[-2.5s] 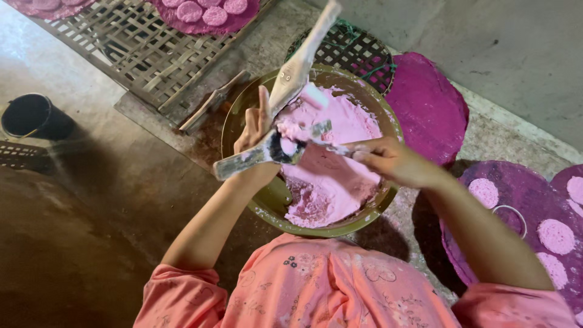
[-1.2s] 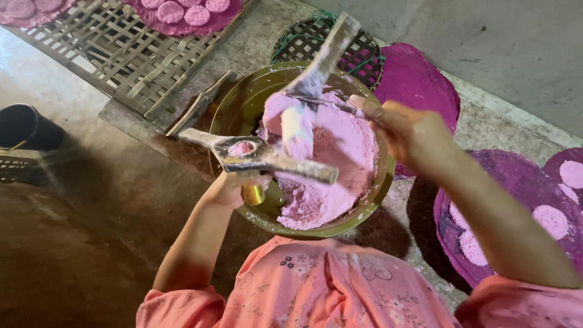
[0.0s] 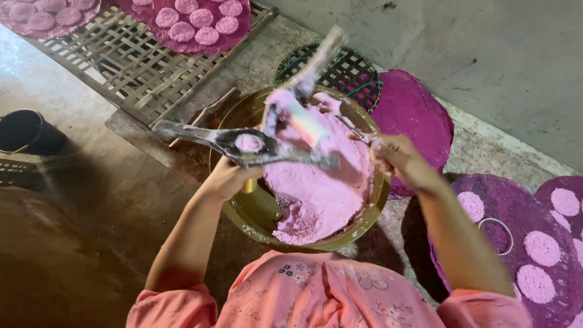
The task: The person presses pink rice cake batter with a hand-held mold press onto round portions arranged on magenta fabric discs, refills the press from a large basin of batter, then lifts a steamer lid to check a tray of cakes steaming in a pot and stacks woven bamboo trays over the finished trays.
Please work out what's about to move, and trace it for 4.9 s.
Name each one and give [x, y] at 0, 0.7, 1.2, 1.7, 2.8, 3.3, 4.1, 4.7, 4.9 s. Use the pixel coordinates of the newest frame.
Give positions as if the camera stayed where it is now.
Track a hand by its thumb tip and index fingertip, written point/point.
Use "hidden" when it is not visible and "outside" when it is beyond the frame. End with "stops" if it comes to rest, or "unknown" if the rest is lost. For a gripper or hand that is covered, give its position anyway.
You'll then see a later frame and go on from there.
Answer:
hand-held mold press with brass barrel: [271, 135] [293, 173] [281, 167] [284, 183] [286, 178] [420, 266] [581, 291] [554, 242] [536, 231]
long flat metal spatula: [357, 133] [348, 141] [321, 184] [385, 149] hidden [296, 175] stops
left hand: [261, 171]/[263, 156] [291, 196]/[301, 160] [288, 185]/[285, 166] [266, 211]/[275, 195] [286, 220]/[295, 199] [405, 274]/[407, 254] outside [506, 177]/[521, 184] [485, 169]/[496, 177]
right hand: [374, 145]/[376, 157] [385, 139]/[371, 129] [336, 186]/[327, 174] [411, 160]/[407, 144] [372, 155]/[368, 100] [489, 306]/[493, 269] outside/[550, 315] outside/[563, 286] [573, 258]/[554, 289]

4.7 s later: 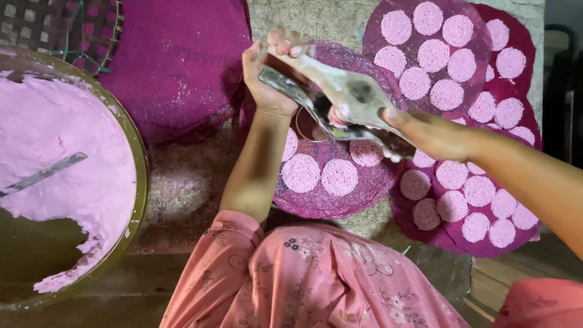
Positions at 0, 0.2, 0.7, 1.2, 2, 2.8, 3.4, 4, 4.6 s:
hand-held mold press with brass barrel: [342, 102] [322, 97] [336, 92] [331, 105] [350, 88] [462, 147] [444, 148] [423, 153] [289, 121]
thin white ring mold: [314, 123] [314, 123] [314, 123] [314, 123] [314, 123] [314, 123] [314, 123] [277, 135] [275, 134]
left hand: [256, 44]/[272, 47] [237, 42]/[250, 50] [266, 36]/[274, 44] [263, 51]/[273, 57] [290, 60]/[303, 55] [302, 54]/[287, 35] [263, 169]/[228, 130] [281, 159]/[254, 106] [205, 66]/[225, 84]
right hand: [392, 113]/[382, 135] [359, 114]/[369, 148] [367, 108]/[378, 131] [362, 118]/[371, 148] [387, 123]/[365, 126] [473, 191]/[444, 159] [451, 193]/[426, 161] [429, 204]/[412, 170] [328, 123]/[346, 157]

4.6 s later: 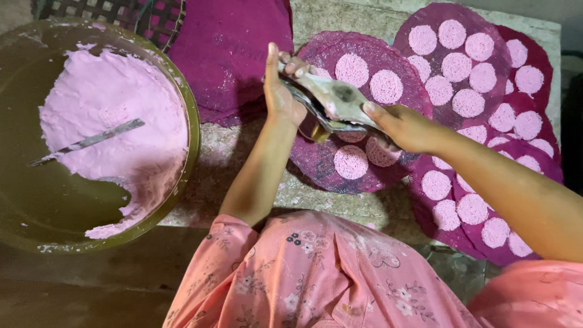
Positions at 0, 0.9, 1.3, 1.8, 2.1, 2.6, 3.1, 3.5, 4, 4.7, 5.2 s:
hand-held mold press with brass barrel: [334, 102] [314, 95] [354, 85] [276, 254] [184, 275] [118, 164] [103, 158] [99, 159] [102, 159] [106, 156] [29, 172]
left hand: [270, 47]/[282, 65] [256, 50]/[261, 65] [300, 52]/[303, 65] [267, 277]/[297, 244] [157, 270]/[188, 237] [135, 208]/[145, 192] [136, 183]/[139, 176] [136, 187]/[138, 182] [136, 184]/[138, 182] [139, 185]/[141, 178] [74, 194]/[69, 187]
right hand: [369, 106]/[380, 142] [340, 107]/[347, 111] [393, 97]/[396, 110] [336, 275]/[318, 201] [285, 280]/[293, 248] [245, 128]/[207, 91] [304, 142]/[300, 130] [301, 137]/[302, 133] [325, 135]/[307, 125] [313, 138]/[311, 132] [284, 124]/[261, 116]

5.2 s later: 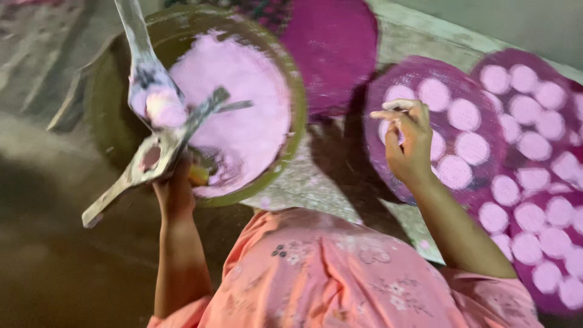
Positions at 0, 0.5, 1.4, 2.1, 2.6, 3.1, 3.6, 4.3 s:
hand-held mold press with brass barrel: [159, 128] [114, 128] [138, 135] [190, 128] [137, 93] [129, 75] [158, 107] [154, 117]
long flat metal spatula: [223, 108] [170, 90] [204, 186] [163, 135] [113, 110] [154, 115] hidden hidden
left hand: [186, 155]/[183, 148] [141, 134]/[108, 114] [157, 148]/[150, 142] [200, 143]/[193, 121] [159, 111]/[126, 83] [145, 98]/[94, 49] [183, 125]/[166, 97] [165, 133]/[175, 126]
right hand: [390, 127]/[374, 116] [199, 118]/[204, 107] [268, 187]/[243, 182] [233, 136]/[226, 128] [207, 130]/[170, 99] [212, 132]/[198, 107] [198, 125]/[196, 116] [161, 132]/[168, 121]

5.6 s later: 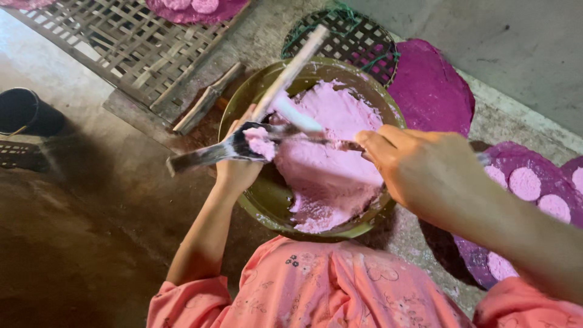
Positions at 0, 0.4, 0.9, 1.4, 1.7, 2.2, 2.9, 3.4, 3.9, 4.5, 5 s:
hand-held mold press with brass barrel: [257, 129] [251, 115] [220, 82] [379, 184] [365, 237] [454, 222] [450, 195] [455, 194] [472, 208] [513, 250] [538, 275]
long flat metal spatula: [319, 141] [311, 156] [305, 182] stops
thin white ring mold: [478, 210] [478, 210] [478, 210] [478, 210] [478, 210] [478, 210] [478, 210] [478, 210] [478, 210] [476, 197] [431, 223]
left hand: [282, 144]/[273, 124] [268, 125]/[238, 90] [239, 113]/[234, 98] [342, 201]/[352, 177] [352, 238]/[363, 219] [439, 239]/[447, 213] [418, 123]/[428, 129] [422, 114]/[435, 126] [396, 203]/[409, 168] [407, 222]/[408, 167] [394, 248]/[399, 192]
right hand: [381, 164]/[359, 144] [332, 175]/[316, 153] [334, 192]/[318, 175] [451, 179]/[419, 127] [387, 270]/[395, 250] [514, 281]/[448, 252] [480, 230]/[448, 254] [486, 223]/[451, 241] [500, 249]/[463, 233] [522, 303]/[497, 257] outside/[499, 274]

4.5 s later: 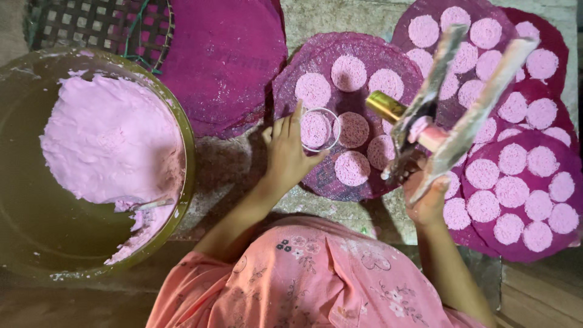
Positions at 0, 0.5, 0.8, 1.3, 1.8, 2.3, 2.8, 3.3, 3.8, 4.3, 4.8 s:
hand-held mold press with brass barrel: [428, 132] [454, 148] [416, 142] [351, 136] [342, 135] [326, 134] [338, 125] [360, 110] [439, 131] [271, 51] [206, 86]
thin white ring mold: [320, 129] [317, 164] [317, 160] [321, 159] [321, 159] [321, 159] [321, 159] [321, 159] [321, 152] [256, 178] [239, 192]
left hand: [327, 155]/[296, 101] [326, 186]/[301, 131] [330, 174]/[300, 119] [255, 84]/[284, 90] [262, 93]/[278, 102] [236, 87]/[260, 100] [255, 75]/[275, 86] [305, 135]/[269, 110] [332, 165]/[299, 129] [269, 187]/[231, 156] [245, 196]/[223, 166]
right hand: [446, 185]/[420, 144] [475, 202]/[425, 162] [448, 190]/[409, 158] [397, 145]/[388, 157] [378, 145]/[394, 172] [359, 145]/[365, 166] [370, 134]/[377, 155] [400, 160]/[372, 149] [456, 181]/[423, 150] [287, 115]/[287, 107] [221, 122]/[230, 86]

